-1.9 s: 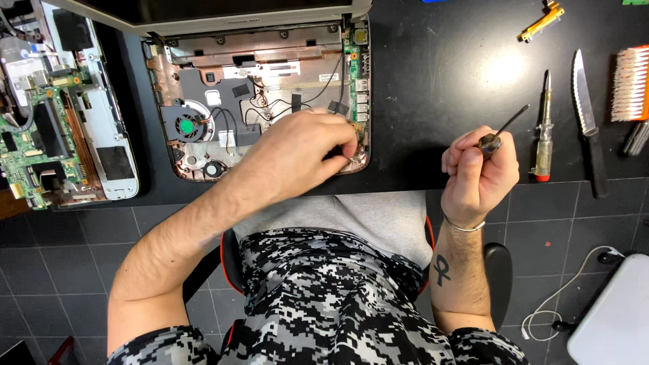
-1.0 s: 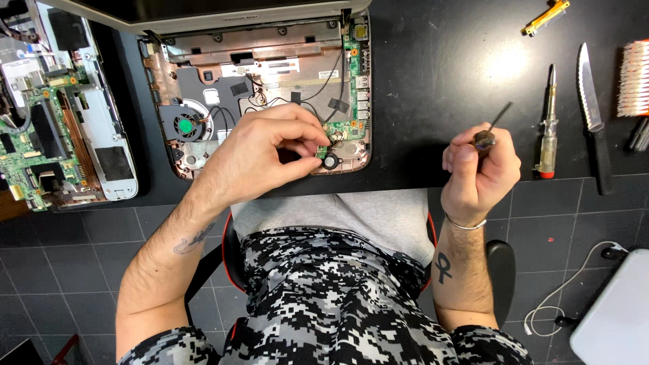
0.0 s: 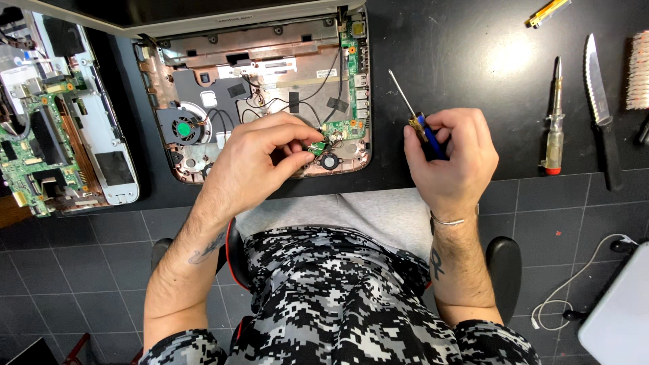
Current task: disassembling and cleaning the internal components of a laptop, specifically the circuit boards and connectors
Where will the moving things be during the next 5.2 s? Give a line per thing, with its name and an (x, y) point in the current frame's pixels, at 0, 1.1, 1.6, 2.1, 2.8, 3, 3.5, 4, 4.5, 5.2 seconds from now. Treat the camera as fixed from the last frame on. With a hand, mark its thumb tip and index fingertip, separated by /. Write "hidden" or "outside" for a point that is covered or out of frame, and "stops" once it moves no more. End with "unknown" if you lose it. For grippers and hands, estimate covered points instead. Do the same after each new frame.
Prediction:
orange brush with white bristles: (638, 71) (638, 71) (644, 61) (378, 170) (347, 177) (359, 176) (354, 163) (354, 162) (424, 170) (477, 159)
small green circuit board: (317, 148) (324, 157) (326, 155) (326, 157) (325, 158) (325, 159) (324, 159) (322, 159) hidden hidden
left hand: (310, 156)/(319, 143) (334, 163)/(333, 151) (325, 164)/(330, 152) (327, 168)/(330, 153) (329, 169)/(327, 146) (329, 170)/(328, 147) (327, 168)/(327, 147) (326, 165)/(327, 146) (336, 167)/(333, 150) (362, 154)/(364, 144)
right hand: (414, 121)/(430, 120) (591, 121)/(588, 120) (646, 73)/outside (365, 186)/(382, 150) (341, 194)/(343, 157) (353, 192)/(357, 155) (351, 181)/(351, 149) (347, 177)/(342, 152) (411, 174)/(427, 151) (454, 158)/(486, 131)

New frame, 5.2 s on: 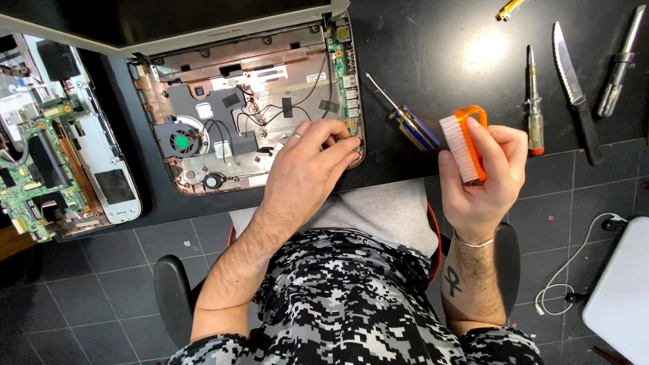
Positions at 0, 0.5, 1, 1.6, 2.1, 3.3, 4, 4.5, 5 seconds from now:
blue-handled screwdriver: (405, 117) (405, 117) (405, 117) (405, 117) (405, 117) (402, 114) (402, 115) (420, 109) (525, 116)
orange brush with white bristles: (465, 145) (469, 145) (486, 147) (577, 132) (623, 32) (607, 44) stops
left hand: (357, 151)/(358, 142) (357, 147)/(357, 141) (353, 147)/(355, 139) (352, 159)/(355, 152) (306, 177)/(307, 175) (326, 150)/(322, 137) (335, 140)/(333, 132) (329, 139)/(328, 132) (335, 145)/(335, 140)
right hand: (444, 147)/(471, 119) (445, 148)/(475, 119) (464, 149)/(495, 120) (551, 139)/(600, 112) (605, 44)/(643, 27) (406, 121)/(421, 111) (402, 118)/(414, 112) (423, 116)/(427, 110) (528, 113)/(535, 118)

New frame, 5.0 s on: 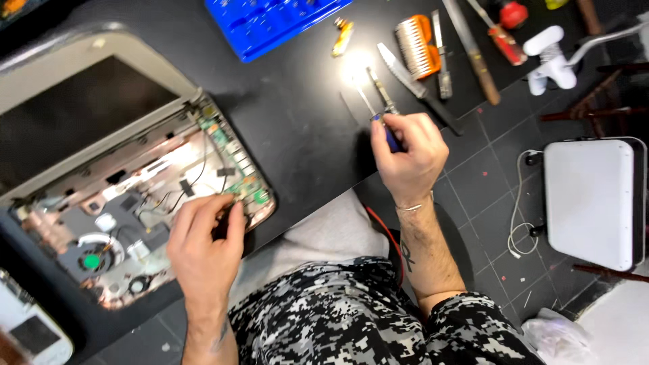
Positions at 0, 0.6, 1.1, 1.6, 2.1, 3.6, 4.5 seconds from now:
clear tester screwdriver with red cap: (382, 93) (382, 93) (356, 130) (328, 168) (304, 175) (282, 190) (290, 188)
left hand: (234, 202)/(231, 199) (236, 202)/(235, 200) (234, 205)/(231, 202) (230, 209)/(223, 205) (235, 202)/(222, 202) (227, 203)/(220, 198) (230, 216)/(231, 201)
right hand: (379, 119)/(384, 122) (392, 109)/(395, 116) (422, 93)/(426, 90) (324, 176)/(335, 158) (286, 172)/(309, 166) (244, 193)/(247, 192) (250, 184)/(251, 189)

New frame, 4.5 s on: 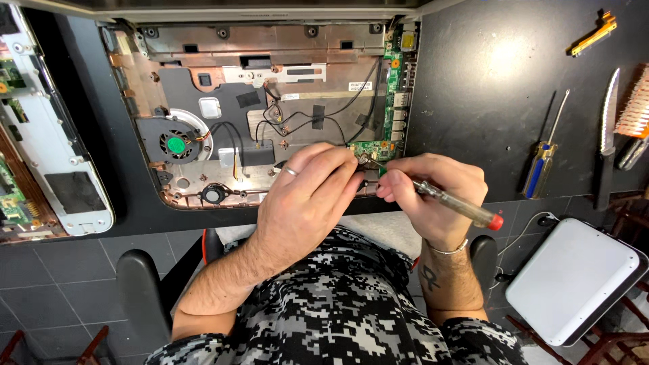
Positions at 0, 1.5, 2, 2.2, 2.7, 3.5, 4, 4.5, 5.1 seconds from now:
clear tester screwdriver with red cap: (436, 194) (439, 186) (437, 188) (437, 191) (366, 262) (319, 174) (319, 177) (317, 169) (320, 170)
left hand: (351, 185)/(363, 170) (346, 174)/(353, 156) (346, 174)/(353, 156) (347, 173)/(352, 157) (378, 288)/(329, 258) (314, 186)/(309, 155) (316, 174)/(312, 174) (311, 162)/(318, 163) (316, 163)/(319, 166)
right hand: (392, 163)/(389, 169) (390, 165)/(387, 165) (387, 165)/(387, 164) (391, 164)/(389, 166) (356, 224)/(360, 230) (377, 162)/(381, 154) (362, 162)/(368, 151) (366, 157)/(369, 150) (371, 154)/(369, 149)

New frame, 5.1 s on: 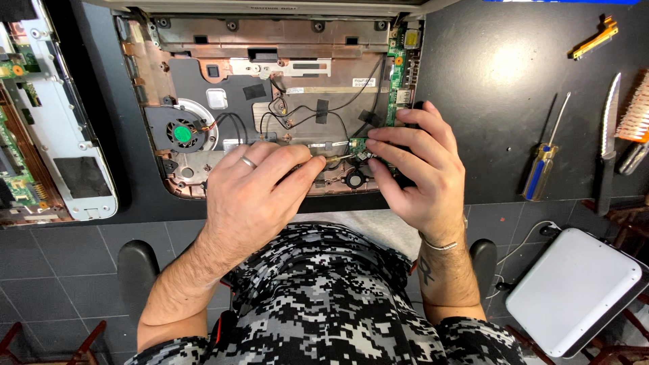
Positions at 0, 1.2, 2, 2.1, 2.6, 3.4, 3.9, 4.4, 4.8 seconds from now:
clear tester screwdriver with red cap: (319, 164) (321, 159) (323, 170) (322, 171) (341, 200) (407, 178) (450, 163) (442, 168) (432, 176)
left hand: (316, 158)/(319, 161) (313, 144)/(314, 161) (321, 162)/(323, 168) (322, 162)/(324, 168) (338, 208)/(329, 193) (366, 158)/(356, 156) (361, 155)/(354, 163) stops
right hand: (371, 151)/(369, 146) (373, 148)/(368, 147) (374, 148)/(369, 146) (374, 148)/(369, 146) (408, 186)/(402, 179) (404, 161)/(395, 158) (400, 141)/(380, 155) (404, 148)/(380, 153) (395, 160)/(376, 154)

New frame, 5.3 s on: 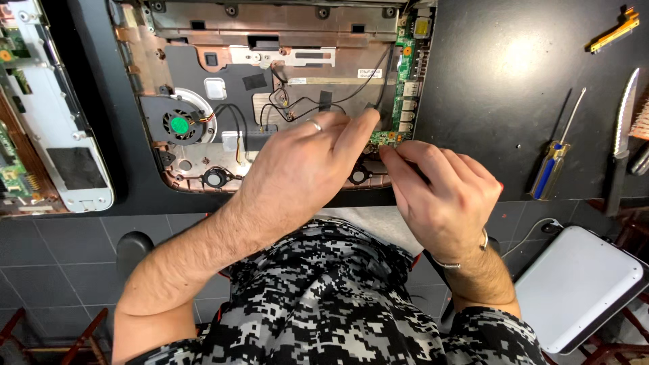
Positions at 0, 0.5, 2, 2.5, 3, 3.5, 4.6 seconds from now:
clear tester screwdriver with red cap: (445, 170) (446, 168) (443, 171) (440, 172) (438, 174) (436, 175) (439, 190)
left hand: (331, 145)/(365, 122) (334, 142)/(357, 133) (340, 138)/(352, 147) (345, 136)/(347, 154) (346, 133)/(346, 153) (349, 138)/(350, 152) (357, 147)/(366, 149)
right hand: (392, 146)/(385, 155) (395, 147)/(384, 153) (387, 148)/(386, 158) (386, 149)/(389, 165) (386, 151)/(384, 157) (386, 151)/(381, 154) (408, 161)/(406, 165)

